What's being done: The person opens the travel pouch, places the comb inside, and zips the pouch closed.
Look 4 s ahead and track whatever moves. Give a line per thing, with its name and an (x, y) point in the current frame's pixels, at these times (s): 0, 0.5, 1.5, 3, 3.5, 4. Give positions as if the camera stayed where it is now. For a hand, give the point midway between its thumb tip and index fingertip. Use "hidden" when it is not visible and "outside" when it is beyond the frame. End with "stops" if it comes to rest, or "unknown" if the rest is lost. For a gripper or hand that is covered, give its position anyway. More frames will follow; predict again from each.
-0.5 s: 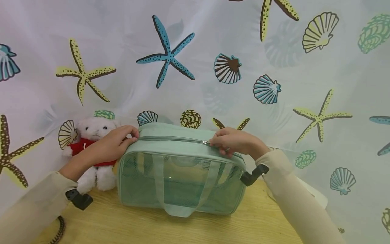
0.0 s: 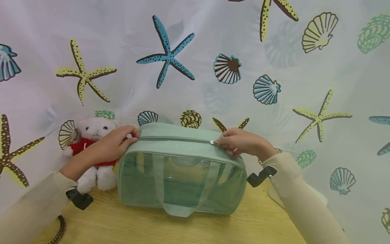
right hand: (206, 143) (215, 143) (226, 147) (236, 160) (235, 167) unknown

